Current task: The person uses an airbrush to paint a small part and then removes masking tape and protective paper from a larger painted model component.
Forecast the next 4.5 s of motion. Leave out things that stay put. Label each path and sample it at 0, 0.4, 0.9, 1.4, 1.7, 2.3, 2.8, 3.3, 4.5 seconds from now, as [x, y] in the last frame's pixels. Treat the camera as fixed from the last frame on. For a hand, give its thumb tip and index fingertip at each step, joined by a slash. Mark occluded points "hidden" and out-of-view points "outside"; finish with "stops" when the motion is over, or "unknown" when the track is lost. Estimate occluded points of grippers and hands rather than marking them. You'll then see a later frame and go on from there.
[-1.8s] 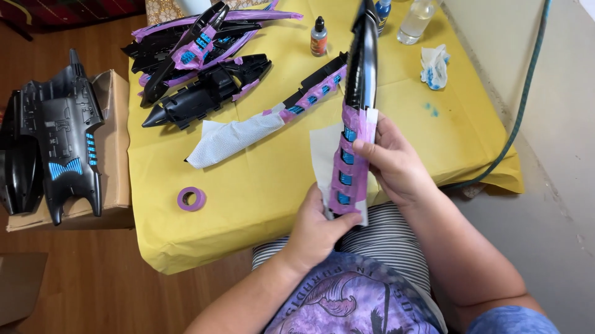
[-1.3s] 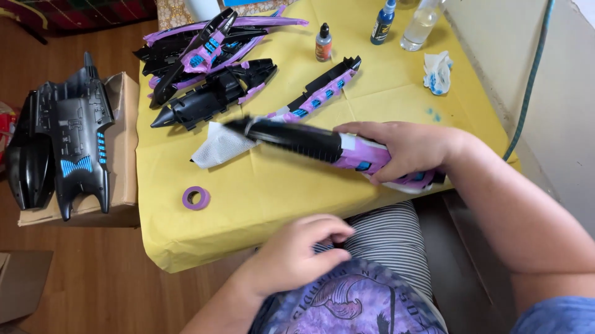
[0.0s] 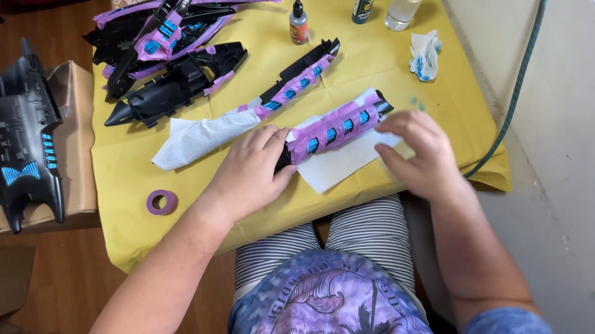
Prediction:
long black model part with purple tape: [262, 108] [262, 108] [264, 107] [251, 93] [286, 99] [289, 137] [264, 159] [210, 266] [205, 245]
white paper towel with purple tape tabs: [200, 138] [200, 138] [175, 141] [232, 142] [306, 206] [336, 204] [328, 229] [319, 238] [302, 196]
left hand: [292, 168]/[288, 131] [277, 160]/[271, 127] [254, 130]/[246, 110] [252, 147]/[244, 128] [309, 164]/[305, 145] [247, 167]/[268, 79] [247, 173]/[287, 105] outside/[253, 234] [261, 243]/[216, 186]
right hand: [374, 149]/[376, 129] [352, 180]/[353, 167] [331, 214]/[332, 207] [388, 181]/[381, 176] [326, 190]/[339, 118] [330, 223]/[327, 154] [344, 203]/[316, 184] [321, 271]/[308, 225] [300, 229]/[300, 213]

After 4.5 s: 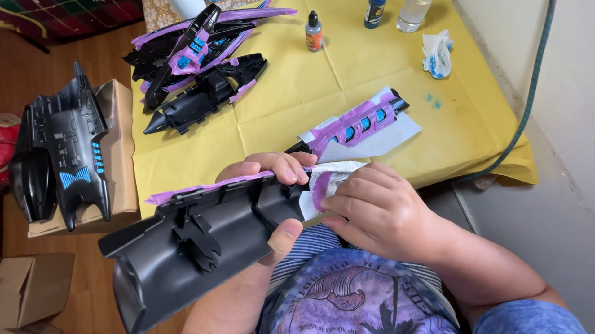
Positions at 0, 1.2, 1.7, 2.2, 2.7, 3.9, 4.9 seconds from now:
long black model part with purple tape: [246, 218] [247, 221] [241, 214] [262, 163] [307, 133] [296, 127] [291, 106]
white paper towel with purple tape tabs: [325, 183] [325, 190] [330, 199] [347, 201] [358, 201] [380, 179] [356, 175]
left hand: [292, 221]/[254, 169] [292, 223]/[258, 174] [281, 218]/[249, 169] [285, 199]/[274, 123] [341, 155]/[315, 95] [295, 122]/[275, 114] [228, 90]/[226, 92]
right hand: [324, 217]/[324, 202] [340, 195]/[344, 204] [371, 163]/[369, 177] [368, 133]/[362, 137] [347, 215]/[363, 143] [382, 184]/[386, 189] [325, 226]/[330, 225]

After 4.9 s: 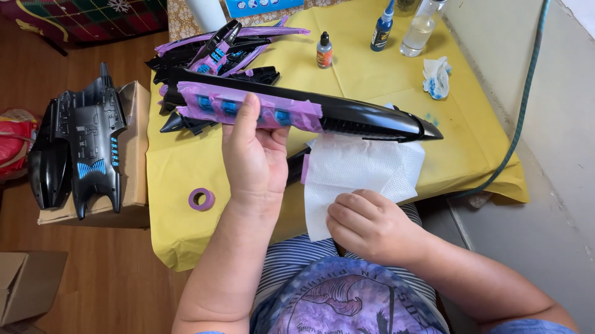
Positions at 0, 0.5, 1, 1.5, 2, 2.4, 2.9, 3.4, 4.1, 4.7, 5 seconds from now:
long black model part with purple tape: [302, 111] [225, 104] [237, 124] stops
white paper towel with purple tape tabs: [358, 176] [411, 153] [470, 139] [462, 185] [397, 225] [347, 260] [298, 230] [290, 224] [303, 214] [286, 215] [298, 190]
left hand: [249, 92]/[245, 94] [165, 113]/[165, 107] [199, 134]/[202, 142] [213, 150]/[229, 147] [315, 212]/[346, 145] [307, 227]/[305, 222] [281, 172]/[279, 175] [275, 191]/[276, 193] [269, 193]/[264, 188] [252, 191]/[254, 182] [284, 147]/[287, 146]
right hand: [328, 220]/[331, 222] [407, 199]/[419, 194] [490, 174]/[504, 167] [488, 191]/[486, 180] [430, 209]/[427, 201] [392, 237]/[393, 229] [347, 213]/[349, 204] [336, 197]/[338, 182] [333, 187]/[315, 177] [312, 217]/[313, 202] [320, 207]/[323, 200]

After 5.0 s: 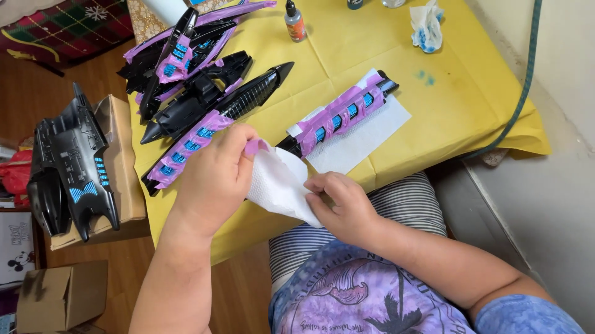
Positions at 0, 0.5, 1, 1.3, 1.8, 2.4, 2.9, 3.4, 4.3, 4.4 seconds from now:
black model part with purple tape and paper flap: [311, 135] [311, 135] [311, 135] [311, 135] [311, 135] [311, 135] [311, 135] [296, 130] [306, 128] [307, 126]
white paper towel with purple tape tabs: [279, 184] [300, 204] [308, 242] [314, 233] [279, 220] [242, 167] [257, 163] [251, 162] [258, 150] [258, 149]
left hand: [249, 144]/[254, 140] [270, 158]/[275, 156] [278, 194]/[278, 186] [266, 246]/[245, 242] [229, 226]/[227, 224] [231, 183]/[213, 184] [234, 172]/[233, 164] [233, 168]/[230, 164] [235, 155]/[225, 145] [233, 155]/[222, 133]
right hand: [309, 195]/[311, 188] [301, 186]/[300, 179] [296, 200]/[302, 197] [318, 201]/[326, 200] [309, 202]/[311, 196] [305, 144]/[300, 137] [314, 147]/[302, 123] [302, 140]/[302, 117] [314, 142]/[310, 140] [308, 142]/[304, 140]

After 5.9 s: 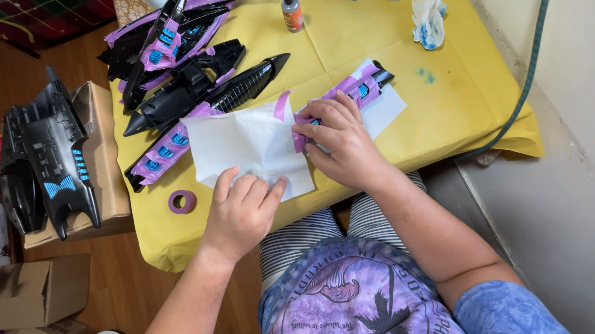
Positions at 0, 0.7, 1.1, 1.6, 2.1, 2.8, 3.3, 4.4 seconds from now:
black model part with purple tape and paper flap: [307, 125] [301, 131] [299, 131] [296, 130] [302, 126] [295, 121] [284, 118] [218, 146]
white paper towel with purple tape tabs: [247, 150] [252, 161] [252, 160] [257, 171] [257, 174] [277, 177] [282, 176] [298, 131]
left hand: [271, 190]/[282, 181] [278, 205]/[289, 195] [294, 215]/[293, 197] [298, 159]/[287, 121] [301, 156]/[291, 116] [294, 145]/[299, 110] [292, 137]/[279, 88] [265, 127]/[171, 120]
right hand: [301, 143]/[295, 130] [299, 133]/[298, 130] [295, 136]/[301, 110] [295, 136]/[302, 115] [295, 136]/[303, 114] [396, 137]/[413, 116] [306, 208]/[308, 146] [286, 145]/[278, 134]

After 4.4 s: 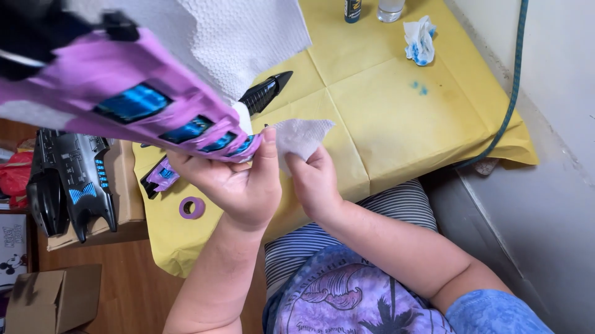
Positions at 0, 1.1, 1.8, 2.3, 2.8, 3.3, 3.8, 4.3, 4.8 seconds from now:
black model part with purple tape and paper flap: [223, 135] [232, 134] [254, 140] [292, 154] [308, 144] [309, 145] [315, 153] [309, 144] [310, 141]
white paper towel with purple tape tabs: [297, 137] [292, 170] [279, 216] [281, 233] [285, 216] [279, 220] [263, 225] [260, 218] [294, 153]
left hand: [267, 132]/[187, 125] [274, 146]/[243, 122] [287, 191]/[271, 132] [305, 212]/[304, 145] [319, 179]/[308, 125] [317, 178]/[304, 123] [311, 191]/[308, 135] [313, 173]/[300, 125] [303, 165]/[301, 130]
right hand: [288, 152]/[281, 142] [275, 183]/[277, 158] [396, 91]/[355, 75] [363, 100]/[350, 72] [329, 129]/[340, 111] [361, 124]/[324, 132] [329, 137]/[332, 132] [353, 135]/[341, 143] [385, 105]/[342, 108]

